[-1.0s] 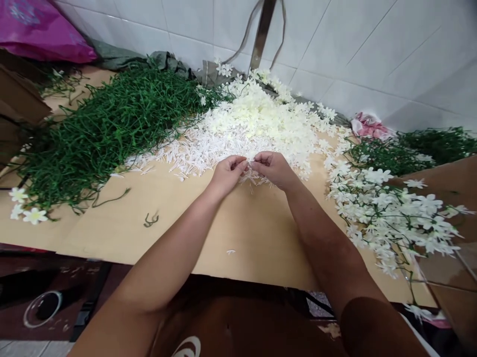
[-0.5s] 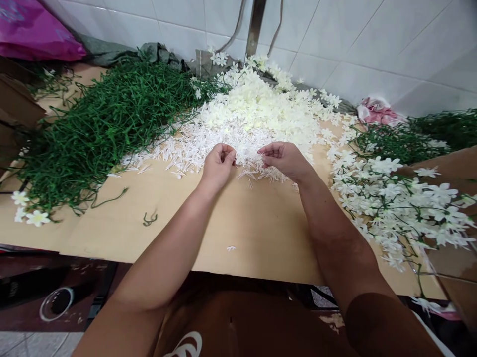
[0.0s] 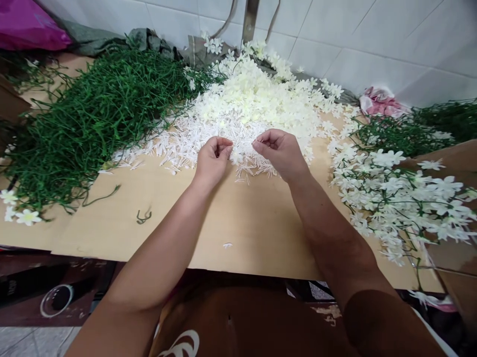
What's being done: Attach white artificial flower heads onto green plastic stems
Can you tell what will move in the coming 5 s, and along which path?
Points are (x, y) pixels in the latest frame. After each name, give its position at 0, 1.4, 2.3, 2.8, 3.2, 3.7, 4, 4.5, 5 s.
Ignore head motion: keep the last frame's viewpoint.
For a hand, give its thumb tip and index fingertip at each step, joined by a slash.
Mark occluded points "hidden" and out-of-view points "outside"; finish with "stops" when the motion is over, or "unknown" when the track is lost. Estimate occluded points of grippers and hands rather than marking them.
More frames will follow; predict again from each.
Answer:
green plastic stem: hidden hidden hidden hidden (47, 59) (227, 183) (220, 184) stops
white artificial flower head: (237, 154) (239, 156) (235, 162) (239, 165) (238, 163) (254, 154) (245, 163) (239, 162) (238, 164)
left hand: (230, 149)/(231, 145) (235, 152)/(236, 148) (228, 162)/(227, 166) (87, 132)/(88, 146) (49, 57)/(71, 72) (241, 159)/(247, 166) (238, 164)/(241, 172) (236, 163)/(239, 173) (235, 164)/(236, 167)
right hand: (249, 142)/(255, 145) (237, 152)/(246, 154) (231, 162)/(237, 160) (233, 160)/(241, 161) (234, 161)/(241, 159) (256, 147)/(257, 148) (242, 156)/(248, 160) (237, 160)/(245, 161) (234, 162)/(244, 161)

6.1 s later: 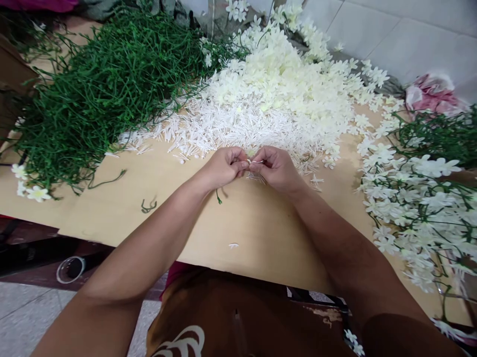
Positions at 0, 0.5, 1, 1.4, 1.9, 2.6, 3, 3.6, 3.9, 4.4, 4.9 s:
green plastic stem: (223, 183) (228, 177) (227, 177) (226, 173) (226, 176) (225, 180) (225, 181) (225, 183) stops
left hand: (246, 165)/(246, 167) (250, 158)/(249, 160) (248, 160)/(247, 168) (253, 160)/(250, 159) (248, 155)/(247, 158) (245, 158)/(248, 167) (250, 157)/(240, 167) (248, 161)/(241, 171) (249, 162)/(245, 173) (249, 167)/(243, 177) (251, 162)/(246, 174)
right hand: (243, 167)/(254, 167) (248, 160)/(257, 157) (248, 158)/(258, 158) (248, 156)/(257, 155) (248, 160)/(254, 156) (254, 160)/(257, 168) (251, 158)/(261, 168) (252, 168)/(254, 173) (253, 169)/(254, 178) (254, 172)/(257, 180) (254, 168)/(256, 175)

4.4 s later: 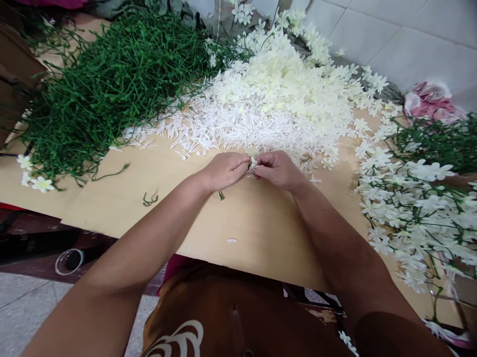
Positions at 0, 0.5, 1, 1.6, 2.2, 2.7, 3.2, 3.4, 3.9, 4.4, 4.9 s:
right hand: (254, 170)/(257, 178) (254, 166)/(256, 173) (254, 169)/(259, 178) (252, 166)/(254, 175) (251, 167)/(262, 175) (252, 170)/(256, 179) (250, 166)/(255, 176) (248, 167)/(254, 176) (247, 167)/(259, 177) (250, 161)/(257, 172) (249, 164)/(259, 168)

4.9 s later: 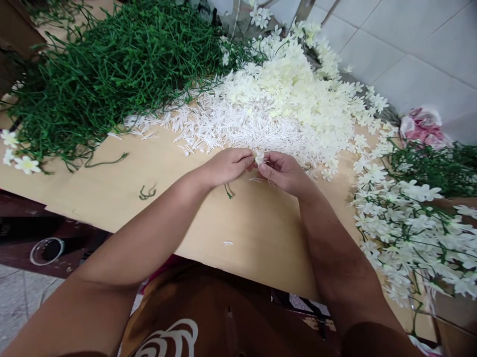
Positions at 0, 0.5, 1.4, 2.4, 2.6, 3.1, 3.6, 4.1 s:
green plastic stem: (228, 179) (230, 179) (227, 152) (232, 168) stops
white artificial flower head: (259, 158) (262, 159) (258, 162) (240, 182) (241, 184) (249, 189) (244, 185) (243, 184)
left hand: (254, 158)/(247, 169) (257, 155)/(252, 168) (237, 111)/(233, 133) (254, 150)/(249, 154) (255, 150)/(251, 154) (268, 149)/(256, 150) (257, 153)/(251, 155) (260, 157)/(253, 159)
right hand: (254, 167)/(262, 172) (262, 156)/(261, 170) (262, 169)/(260, 171) (264, 153)/(260, 159) (262, 152)/(260, 157) (259, 155)/(263, 156) (261, 154)/(265, 156) (264, 154)/(265, 159)

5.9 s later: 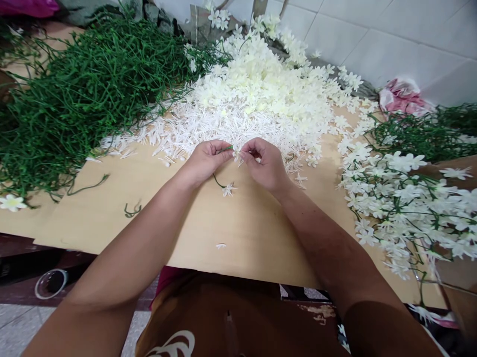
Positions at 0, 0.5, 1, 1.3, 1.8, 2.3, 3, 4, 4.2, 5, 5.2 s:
left hand: (242, 155)/(234, 153) (246, 156)/(235, 151) (244, 158)/(232, 156) (241, 159)/(231, 157) (246, 161)/(229, 157) (244, 158)/(233, 158) (234, 153)/(228, 155) (236, 158)/(229, 159) (235, 155)/(232, 159) (240, 149)/(227, 162) (240, 151)/(226, 164)
right hand: (241, 153)/(243, 155) (240, 154)/(242, 156) (241, 154)/(242, 155) (239, 154)/(241, 155) (235, 158)/(240, 159) (235, 154)/(242, 154) (228, 159)/(246, 151) (228, 159)/(237, 156) (235, 152)/(243, 154) (233, 153)/(248, 162) (231, 153)/(249, 163)

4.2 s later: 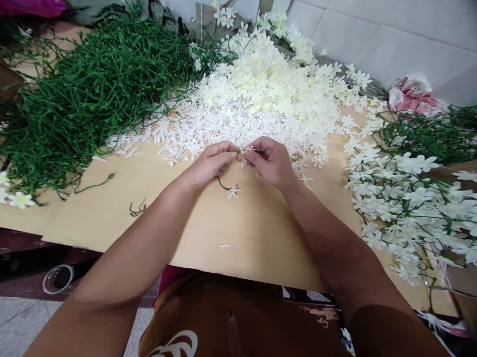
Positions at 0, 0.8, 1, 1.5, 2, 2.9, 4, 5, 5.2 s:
white artificial flower head: (243, 155) (243, 157) (242, 157) (242, 161) (242, 160) (244, 155) (237, 165) hidden hidden
left hand: (240, 155)/(236, 159) (245, 149)/(231, 162) (245, 151)/(230, 164) (247, 152)/(231, 168) (247, 157)/(235, 169) (246, 150)/(233, 166) (243, 164)/(230, 169) (244, 152)/(246, 166) (243, 154)/(246, 167)
right hand: (240, 152)/(247, 155) (238, 153)/(253, 162) (236, 154)/(253, 163) (234, 157)/(250, 166) (233, 161)/(249, 166) (242, 159)/(244, 156) (232, 166)/(243, 165) unknown

